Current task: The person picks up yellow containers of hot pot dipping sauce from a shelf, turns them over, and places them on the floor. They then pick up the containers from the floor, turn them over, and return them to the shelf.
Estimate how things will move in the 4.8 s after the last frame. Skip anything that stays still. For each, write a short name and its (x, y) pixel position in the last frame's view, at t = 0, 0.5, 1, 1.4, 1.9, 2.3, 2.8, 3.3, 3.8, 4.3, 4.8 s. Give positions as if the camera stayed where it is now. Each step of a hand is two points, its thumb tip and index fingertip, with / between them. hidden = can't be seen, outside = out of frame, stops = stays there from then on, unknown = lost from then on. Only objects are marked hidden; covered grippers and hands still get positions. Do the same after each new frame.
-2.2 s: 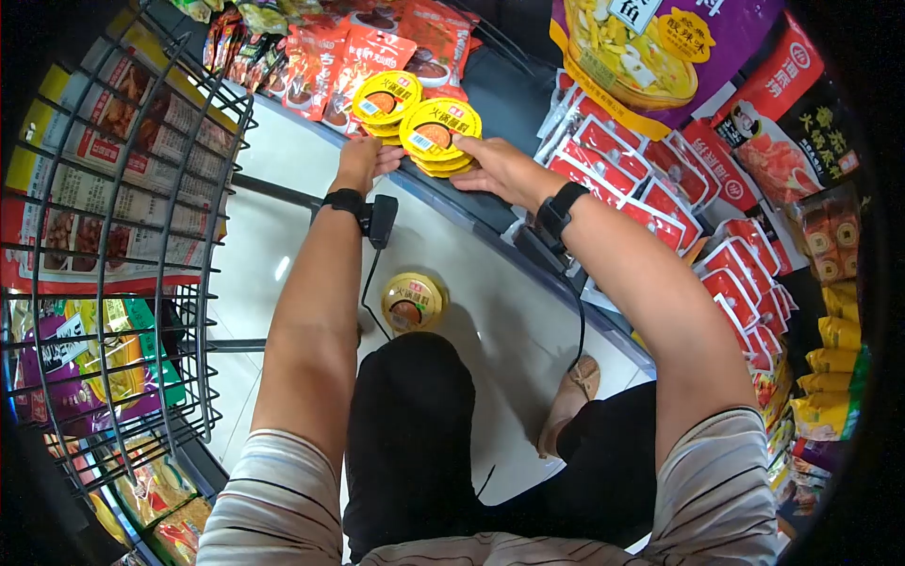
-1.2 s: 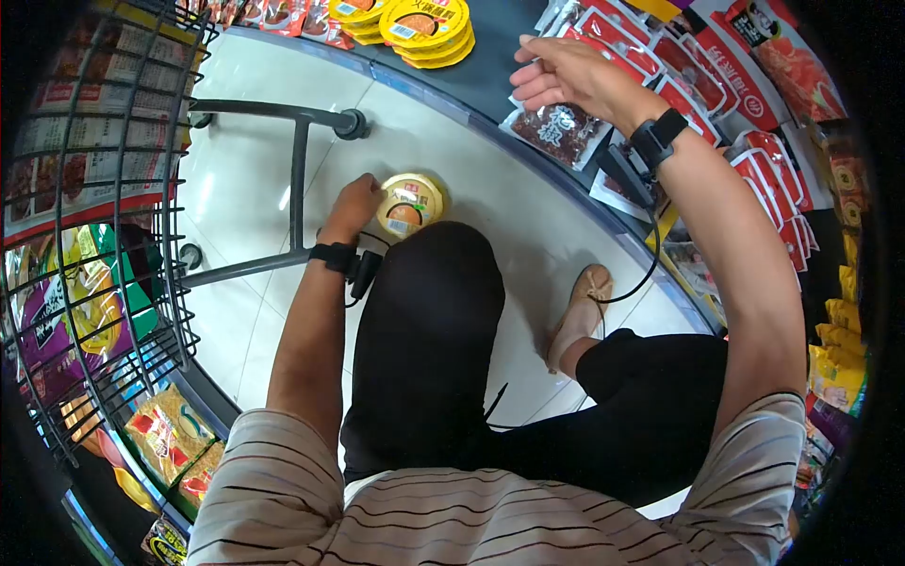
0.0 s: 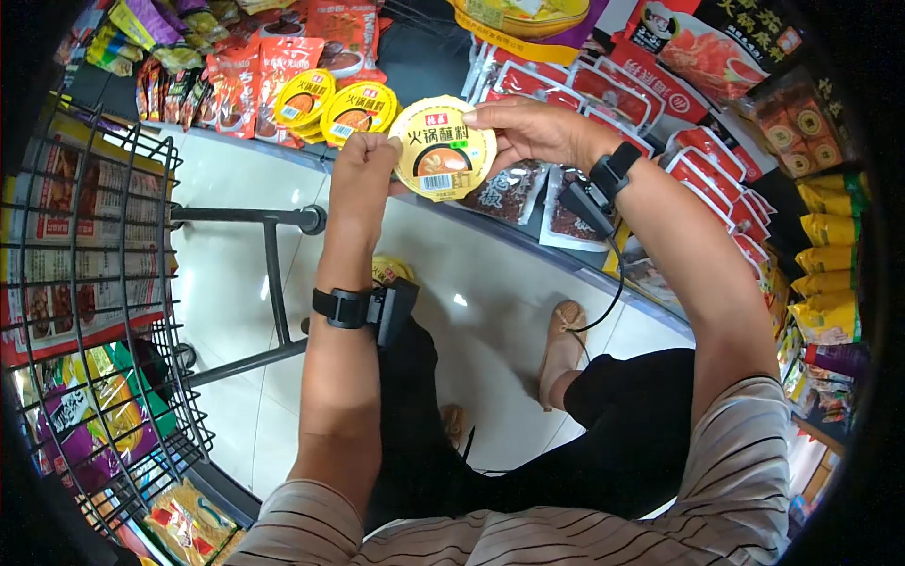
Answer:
pale yellow dipping sauce tub: (441, 147) (442, 149) (442, 156) (443, 155) (441, 154) (434, 154) (430, 153) (429, 156) (424, 160) (373, 178) (371, 175)
left hand: (395, 139)/(395, 143) (399, 144)/(402, 147) (403, 151)/(408, 153) (407, 153)/(413, 154) (408, 154)/(413, 156) (402, 153)/(409, 156) (400, 153)/(408, 156) (402, 158)/(406, 158) (395, 158)/(402, 157) (386, 151)/(417, 143) (371, 153)/(426, 142)
right hand: (469, 114)/(457, 137) (470, 118)/(462, 137) (469, 122)/(461, 141) (471, 123)/(463, 139) (469, 119)/(461, 139) (465, 120)/(458, 139) (463, 118)/(457, 138) (458, 123)/(452, 140) (450, 118)/(447, 150) (407, 125)/(393, 166) (440, 94)/(428, 127)

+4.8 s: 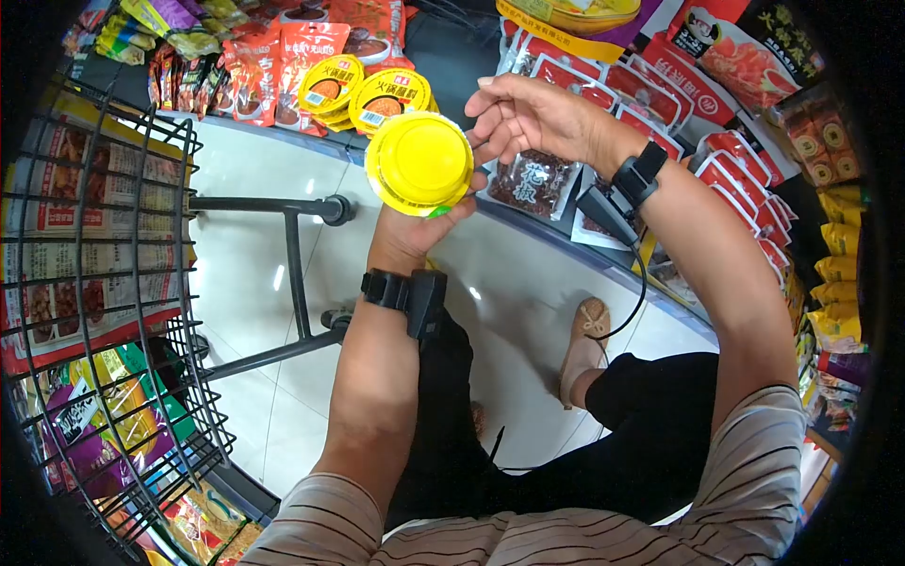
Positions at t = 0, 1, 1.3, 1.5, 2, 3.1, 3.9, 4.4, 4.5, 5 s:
pale yellow dipping sauce tub: (419, 164) (401, 169) (403, 169) (407, 169) (407, 170) (425, 165) (456, 156) (458, 155) (458, 153) (459, 148)
left hand: (411, 141)/(470, 132) (390, 149)/(432, 127) (387, 146)/(430, 128) (389, 147)/(430, 128) (391, 150)/(430, 134) (422, 152)/(439, 141) (430, 166)/(431, 159) (434, 170)/(432, 159) (432, 168)/(430, 153) (377, 146)/(383, 151)
right hand: (485, 83)/(471, 117) (457, 107)/(441, 133) (454, 111)/(439, 138) (458, 110)/(443, 138) (460, 110)/(445, 137) (472, 113)/(464, 137) (476, 139)/(481, 134) (481, 137)/(474, 128) (481, 139)/(475, 131) (475, 139)/(470, 135)

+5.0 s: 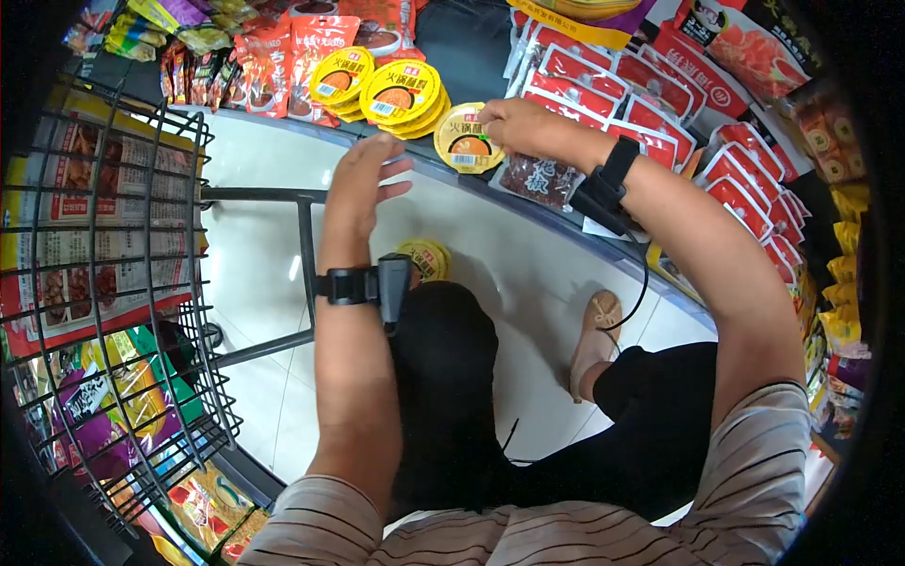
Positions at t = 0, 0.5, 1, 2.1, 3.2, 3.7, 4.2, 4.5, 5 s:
pale yellow dipping sauce tub: (419, 263) (419, 263) (407, 270) (498, 143) (499, 146) (504, 143) (503, 144) (483, 161) (451, 156)
left hand: (387, 135)/(393, 140) (389, 252)/(382, 252) (396, 259)/(389, 262) (435, 155)/(435, 159) (433, 156)/(437, 159) (438, 153)/(441, 157) (441, 153)/(442, 151) (443, 147)/(468, 143) (411, 136)/(485, 123)
right hand: (484, 129)/(480, 125) (488, 126)/(486, 128) (486, 125)/(482, 129) (504, 92)/(494, 115) (501, 86)/(494, 110) (506, 84)/(502, 111) (504, 86)/(503, 117) (468, 100)/(480, 132) (476, 69)/(479, 110)

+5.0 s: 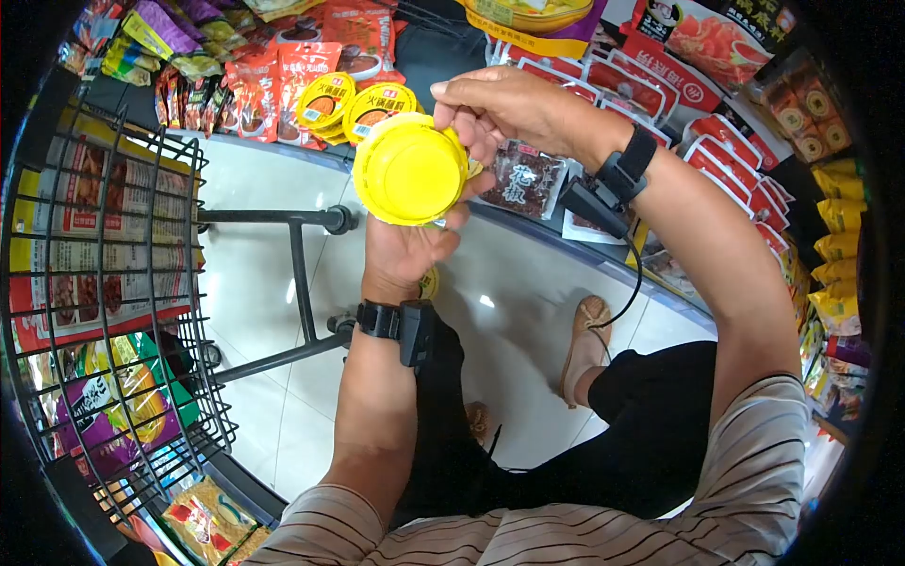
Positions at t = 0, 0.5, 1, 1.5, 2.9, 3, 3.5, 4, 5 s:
pale yellow dipping sauce tub: (410, 170) (407, 173) (420, 167) (444, 156) (469, 161) (459, 157) (449, 150) stops
left hand: (384, 155)/(451, 139) (377, 160)/(447, 139) (400, 168)/(431, 154) (433, 171)/(420, 155) (437, 183)/(441, 183) (432, 181)/(435, 178) (434, 178)/(425, 164) (386, 154)/(388, 157) (398, 276)/(389, 282)
right hand: (438, 90)/(444, 127) (428, 104)/(439, 129) (443, 104)/(442, 131) (468, 141)/(471, 147) (491, 126)/(489, 132) (482, 123)/(480, 128) (477, 127)/(470, 123) (486, 119)/(484, 119) (472, 122)/(470, 128)

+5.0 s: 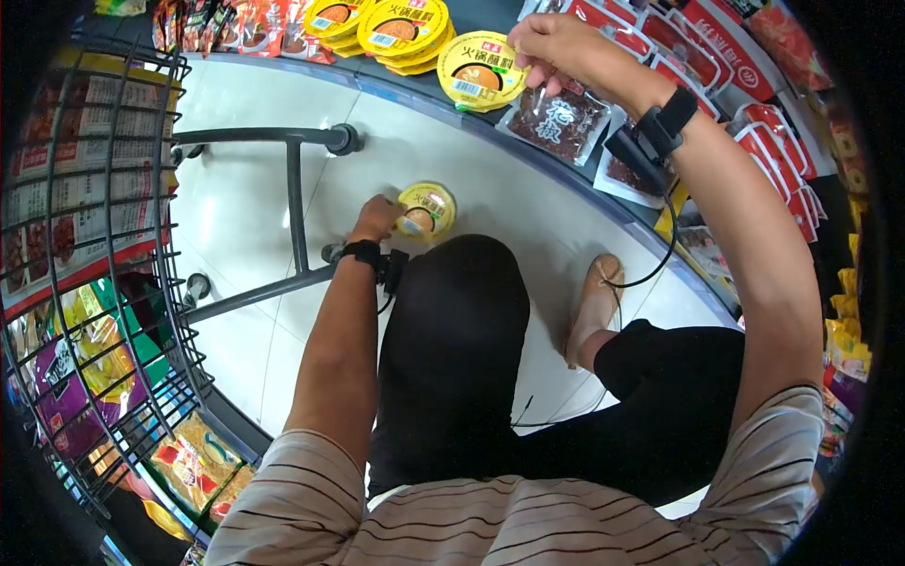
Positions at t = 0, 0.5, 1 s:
pale yellow dipping sauce tub: (424, 211) (395, 147) (366, 78)
left hand: (404, 206)/(393, 211) (356, 149)/(356, 157) (333, 50)/(354, 45)
right hand: (517, 41)/(512, 49) (480, 42)/(476, 54) outside/(455, 17)

